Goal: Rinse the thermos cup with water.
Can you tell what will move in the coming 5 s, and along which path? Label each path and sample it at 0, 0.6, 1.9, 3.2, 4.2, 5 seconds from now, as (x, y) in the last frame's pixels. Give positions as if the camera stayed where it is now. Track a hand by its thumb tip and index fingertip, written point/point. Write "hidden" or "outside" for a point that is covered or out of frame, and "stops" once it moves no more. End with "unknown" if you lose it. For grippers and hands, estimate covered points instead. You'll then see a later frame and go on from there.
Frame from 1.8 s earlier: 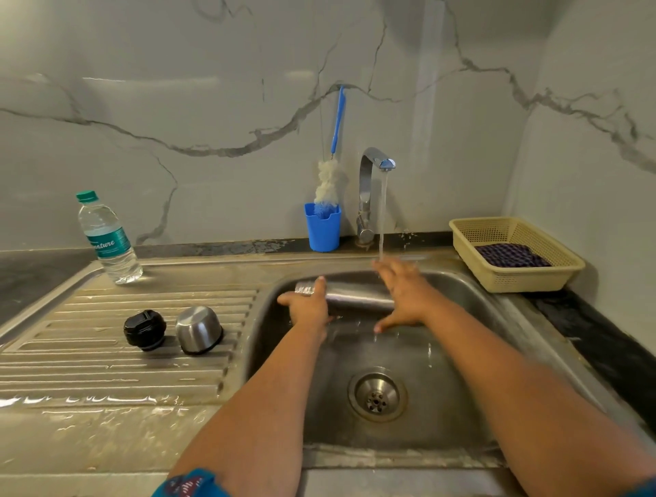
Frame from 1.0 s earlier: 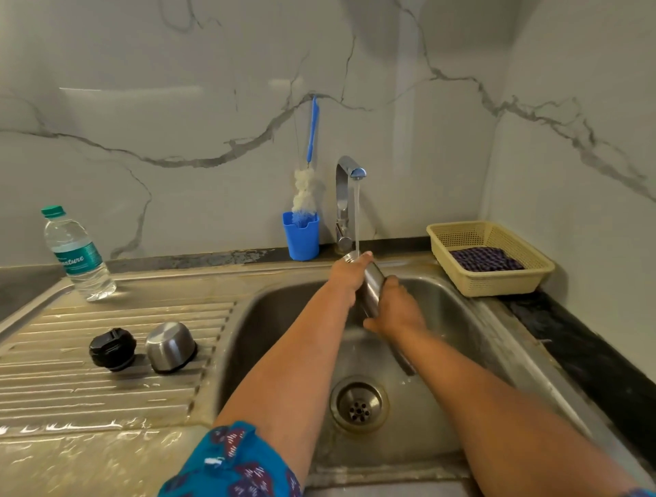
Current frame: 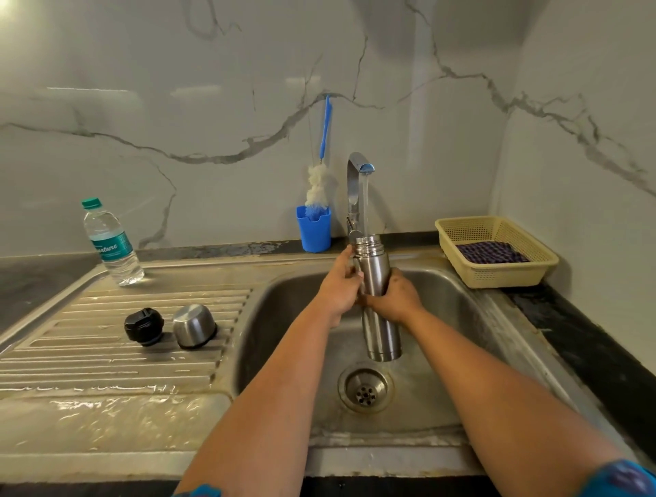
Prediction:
stainless steel thermos body: (377, 301) (374, 299) (379, 310) (361, 299) (365, 289) (364, 287)
left hand: (360, 273)/(349, 246) (349, 292)/(349, 257) (363, 295)/(371, 309) (363, 280)/(357, 289) (360, 278)/(352, 271) (359, 277)/(351, 270)
right hand: (357, 297)/(379, 273) (356, 298)/(380, 261) (383, 280)/(388, 296) (360, 277)/(371, 275) (360, 280)/(377, 253) (359, 279)/(378, 251)

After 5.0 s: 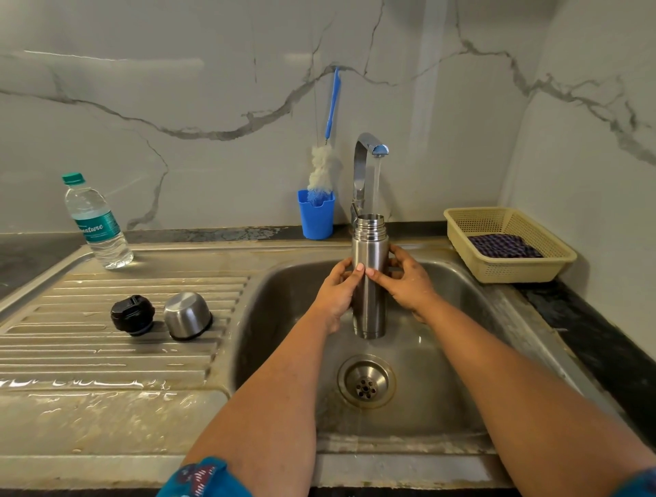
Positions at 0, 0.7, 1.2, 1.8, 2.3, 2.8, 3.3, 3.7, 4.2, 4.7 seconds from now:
stainless steel thermos body: (370, 279) (376, 283) (402, 289) (399, 315) (388, 291) (381, 293) (368, 273) (371, 277) (372, 273) (387, 298)
left hand: (366, 267)/(355, 260) (360, 272)/(364, 264) (353, 283)/(358, 284) (363, 296)/(366, 303) (371, 285)/(381, 297) (368, 276)/(380, 290) (363, 265)/(368, 271) (368, 272)/(367, 270) (361, 246)/(358, 259) (368, 241)/(358, 252)
right hand: (366, 270)/(386, 240) (361, 271)/(389, 241) (383, 272)/(409, 255) (385, 294)/(407, 290) (397, 273)/(383, 303) (385, 260)/(375, 282) (369, 267)/(387, 247) (367, 294)/(387, 241) (385, 309)/(383, 237) (387, 327)/(392, 292)

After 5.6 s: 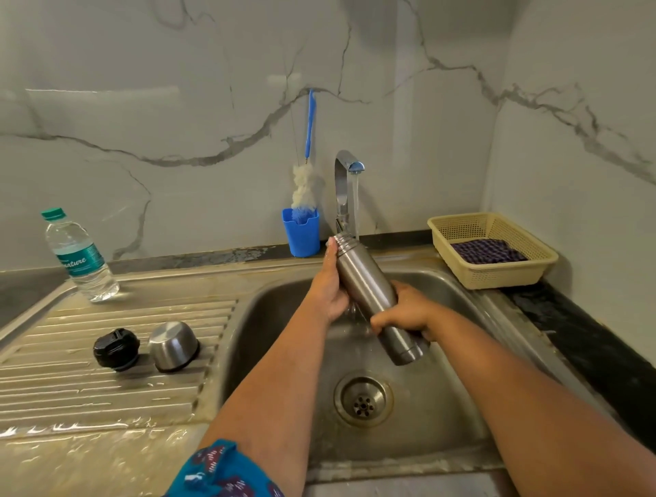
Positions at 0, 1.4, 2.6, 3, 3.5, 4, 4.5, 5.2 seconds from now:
stainless steel thermos body: (375, 299) (321, 283) (349, 286) (352, 298) (347, 283) (360, 275) (379, 287) (373, 309)
left hand: (339, 237)/(356, 252) (298, 281)/(304, 305) (368, 299)/(342, 283) (368, 292)/(340, 288) (332, 269)/(328, 285) (335, 287)/(339, 314) (354, 305)/(365, 349) (349, 313)/(360, 309)
right hand: (370, 330)/(376, 289) (355, 270)/(362, 250) (350, 271)/(348, 247) (365, 264)/(368, 258) (377, 292)/(385, 267) (375, 256)/(394, 233) (365, 277)/(393, 258) (353, 312)/(375, 263)

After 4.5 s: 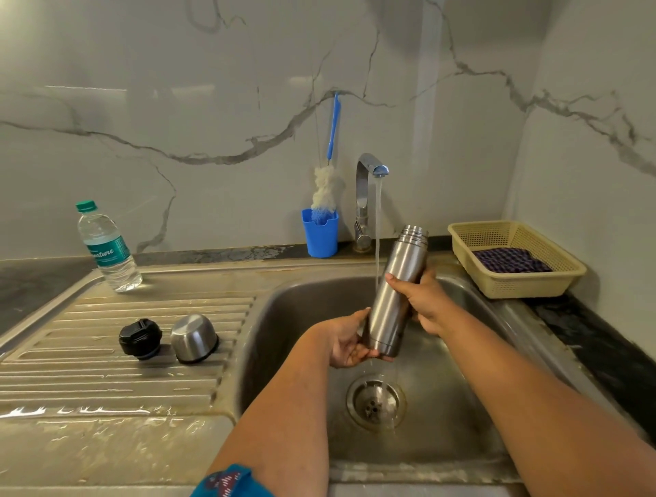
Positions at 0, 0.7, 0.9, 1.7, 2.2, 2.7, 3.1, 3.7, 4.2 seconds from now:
stainless steel thermos body: (397, 291) (390, 313) (389, 299) (398, 331) (395, 294) (328, 261) (320, 246) (329, 236) (140, 263)
left hand: (371, 308)/(381, 353) (365, 316)/(377, 312) (357, 310)/(369, 309) (365, 317)/(365, 299) (399, 337)/(382, 286) (348, 295)/(319, 261) (345, 292)/(313, 260) (347, 287)/(317, 244) (104, 331)/(100, 266)
right hand: (384, 280)/(412, 262) (371, 315)/(394, 267) (369, 298)/(397, 253) (390, 299)/(399, 314) (414, 286)/(399, 312) (368, 308)/(350, 283) (373, 305)/(353, 276) (347, 314)/(345, 256) (91, 353)/(143, 276)

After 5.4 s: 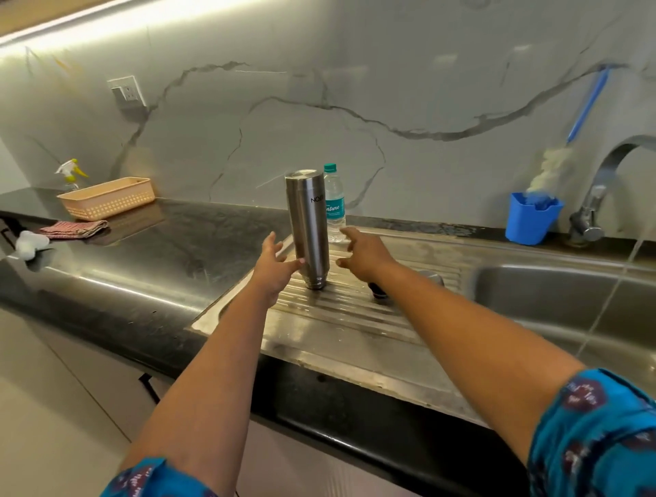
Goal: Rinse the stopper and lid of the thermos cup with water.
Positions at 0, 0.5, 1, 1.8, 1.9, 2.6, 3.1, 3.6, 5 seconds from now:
stainless steel thermos body: (310, 230) (309, 233) (325, 246) stops
black thermos stopper: (378, 291) (389, 262) (613, 279) (620, 275) (611, 271) (613, 271) (608, 268) (613, 272) (619, 273)
left hand: (303, 264)/(276, 237) (334, 276)/(311, 268) (575, 272)/(582, 275) (625, 264)/(623, 262) (619, 259)/(617, 259) (610, 260)/(609, 266) (607, 254)/(609, 274) (643, 273)/(600, 268) (616, 271)/(611, 270)
right hand: (338, 262)/(344, 231) (388, 274)/(389, 251) (611, 277)/(627, 275) (637, 250)/(619, 270) (630, 251)/(620, 259) (637, 252)/(630, 251) (636, 253)/(626, 245) (640, 260)/(630, 267) (639, 265)/(641, 254)

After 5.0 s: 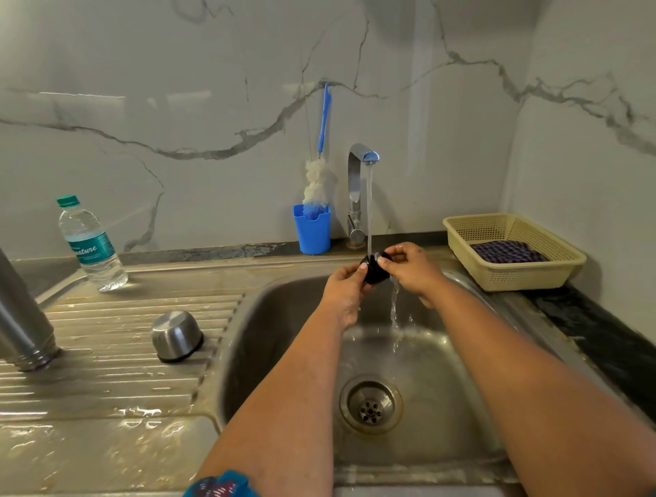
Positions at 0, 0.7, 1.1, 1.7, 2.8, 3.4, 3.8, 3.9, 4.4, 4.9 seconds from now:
black thermos stopper: (375, 268) (371, 268) (379, 266) (365, 278) (359, 280) (369, 273) (366, 273) (369, 274) (365, 271) (372, 269)
left hand: (366, 269)/(368, 268) (357, 264)/(366, 266) (368, 269)/(370, 265) (372, 277)/(364, 263) (375, 294)/(361, 273) (383, 292)/(361, 278) (380, 291)/(358, 280) (381, 293)/(362, 279) (378, 287)/(359, 271) (382, 288)/(365, 270)
right hand: (379, 260)/(381, 249) (376, 261)/(375, 258) (391, 255)/(390, 252) (377, 264)/(366, 265) (366, 267)/(365, 272) (387, 263)/(378, 259) (385, 275)/(369, 264) (387, 273)/(374, 263) (388, 268)/(371, 259) (394, 266)/(373, 258)

